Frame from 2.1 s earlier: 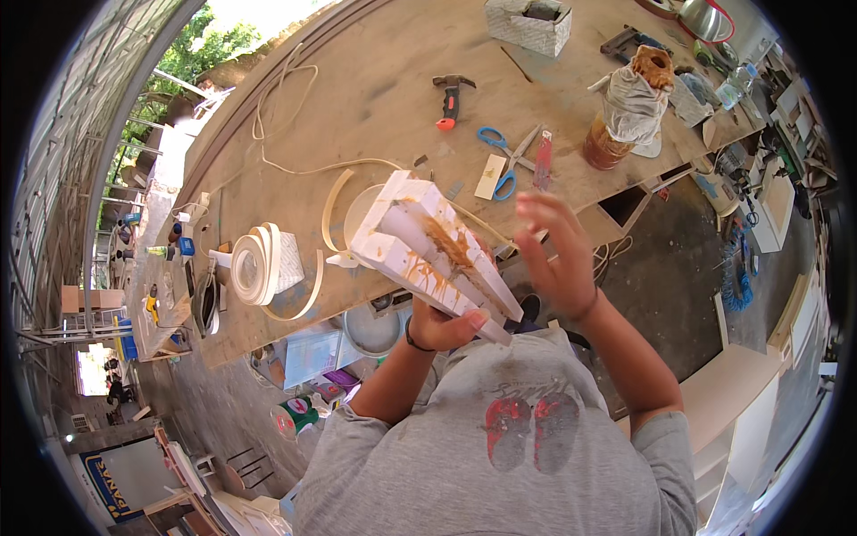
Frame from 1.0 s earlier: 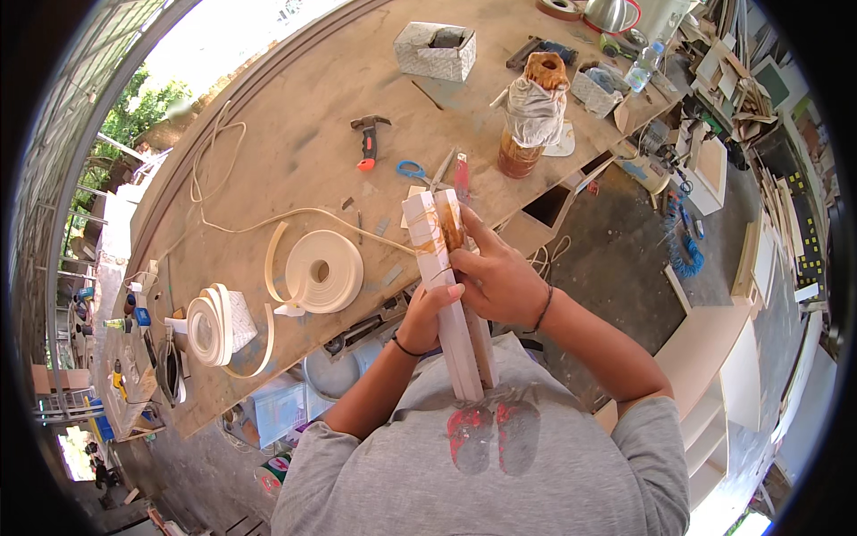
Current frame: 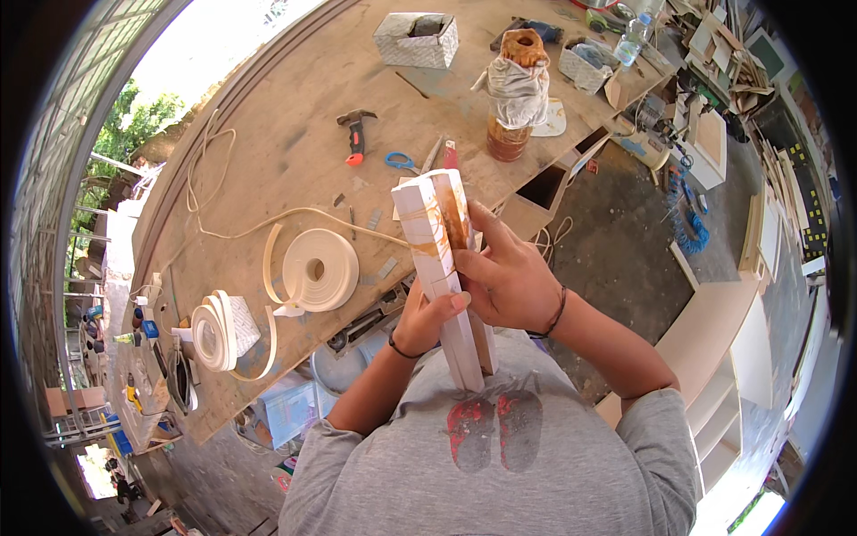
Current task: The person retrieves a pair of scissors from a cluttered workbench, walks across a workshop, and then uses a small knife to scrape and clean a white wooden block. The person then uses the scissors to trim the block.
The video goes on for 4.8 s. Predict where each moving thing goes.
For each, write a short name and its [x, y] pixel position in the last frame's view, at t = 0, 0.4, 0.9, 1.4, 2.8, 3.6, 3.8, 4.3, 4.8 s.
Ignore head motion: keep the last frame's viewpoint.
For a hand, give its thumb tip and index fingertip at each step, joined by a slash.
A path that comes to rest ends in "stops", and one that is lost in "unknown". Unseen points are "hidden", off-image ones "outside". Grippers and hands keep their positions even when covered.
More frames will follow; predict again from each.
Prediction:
white glue-stained wooden block: [443, 261] [442, 261] [446, 254] [447, 253] [443, 256] [471, 240] [493, 233] [514, 241] [515, 240]
left hand: [458, 299]/[469, 251] [458, 302]/[465, 253] [466, 305]/[471, 250] [468, 294]/[473, 250] [422, 285]/[450, 245] [471, 275]/[452, 217] [485, 266]/[457, 209] [502, 271]/[473, 226] [501, 275]/[476, 224]
right hand: [467, 282]/[454, 260] [467, 291]/[457, 274] [478, 285]/[469, 263] [473, 280]/[461, 257] [474, 283]/[458, 235] [487, 287]/[479, 233] [488, 295]/[486, 240] [496, 305]/[495, 244] [497, 300]/[500, 240]

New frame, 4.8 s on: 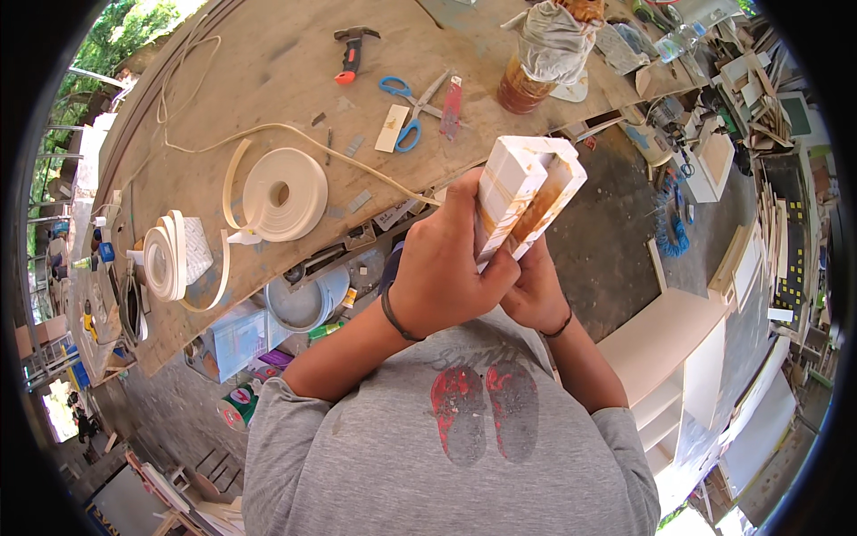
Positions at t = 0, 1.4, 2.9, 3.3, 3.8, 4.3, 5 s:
white glue-stained wooden block: [522, 204] [499, 191] [513, 190] [520, 184] [522, 175] [527, 173] [519, 179]
left hand: [500, 241]/[483, 174] [488, 213]/[483, 202] [489, 224]/[485, 212] [496, 209]/[493, 182] [501, 208]/[495, 182] [509, 209]/[500, 181] [494, 211]/[508, 189]

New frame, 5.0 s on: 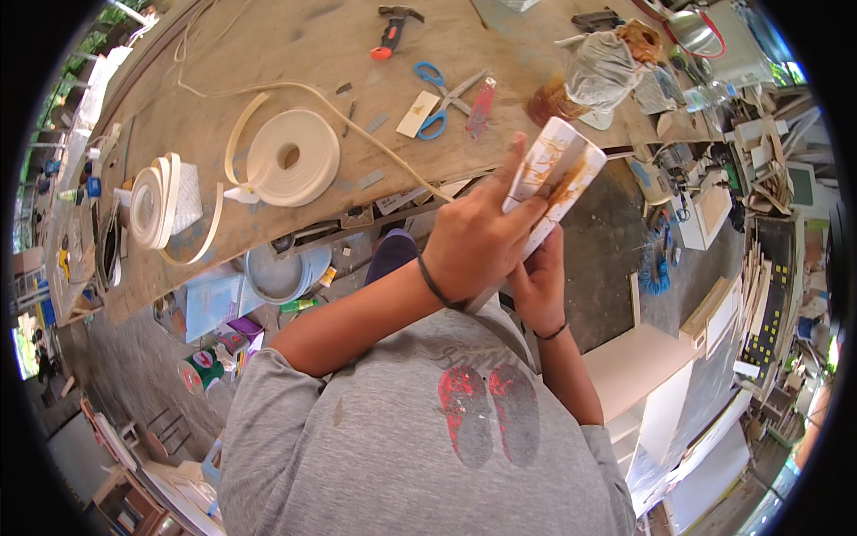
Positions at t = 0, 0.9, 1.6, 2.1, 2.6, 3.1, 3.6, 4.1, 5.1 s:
white glue-stained wooden block: [546, 190] [569, 222] [468, 211] [440, 186] [368, 140] [250, 119] [248, 97] [233, 90] [206, 98]
blue-handled scissors: [445, 98] [445, 98] [445, 98] [445, 98] [445, 98] [445, 98] [457, 94] [438, 50] [383, 130]
left hand: [519, 216]/[537, 197] [555, 220]/[570, 217] [471, 183]/[479, 174] [427, 180]/[436, 174] [325, 170]/[323, 123] [184, 114]/[267, 76] [180, 103]/[263, 62] [170, 108]/[248, 61] [145, 143]/[229, 67]
right hand: [503, 254]/[535, 205] [523, 265]/[575, 241] [446, 234]/[496, 207] [412, 224]/[449, 185] [365, 186]/[393, 143] [423, 121]/[428, 118] [451, 118]/[460, 121] [475, 63]/[474, 64] [390, 144]/[389, 145]

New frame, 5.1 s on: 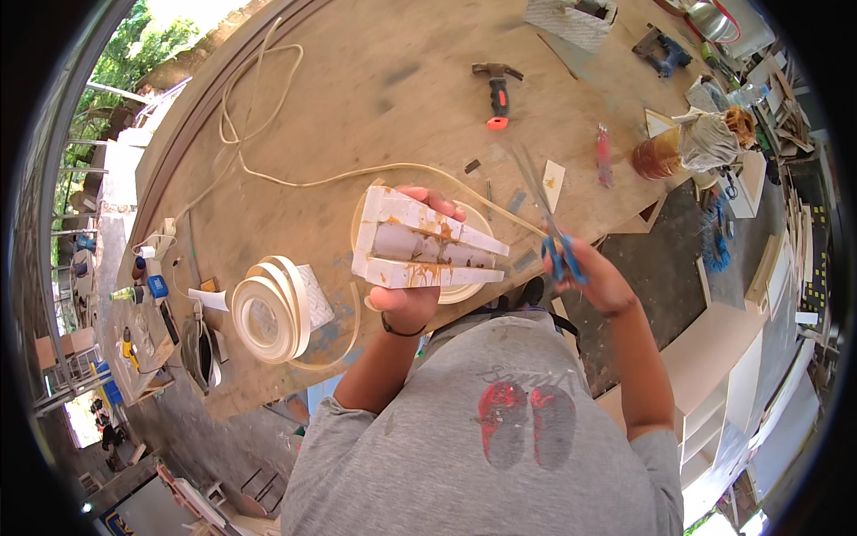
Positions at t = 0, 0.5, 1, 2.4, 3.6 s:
white glue-stained wooden block: [422, 244] [450, 226] [469, 239] [474, 239] [495, 280]
blue-handled scissors: [552, 225] [570, 330] [549, 336] [546, 326] [567, 355]
left hand: [348, 315]/[419, 189] [374, 295]/[457, 174] [394, 304]/[485, 187] [361, 228]/[499, 195] [439, 351]/[511, 222]
right hand: [571, 245]/[546, 232] [589, 370]/[548, 334] [553, 401]/[544, 354] [547, 369]/[559, 342] [559, 411]/[561, 375]

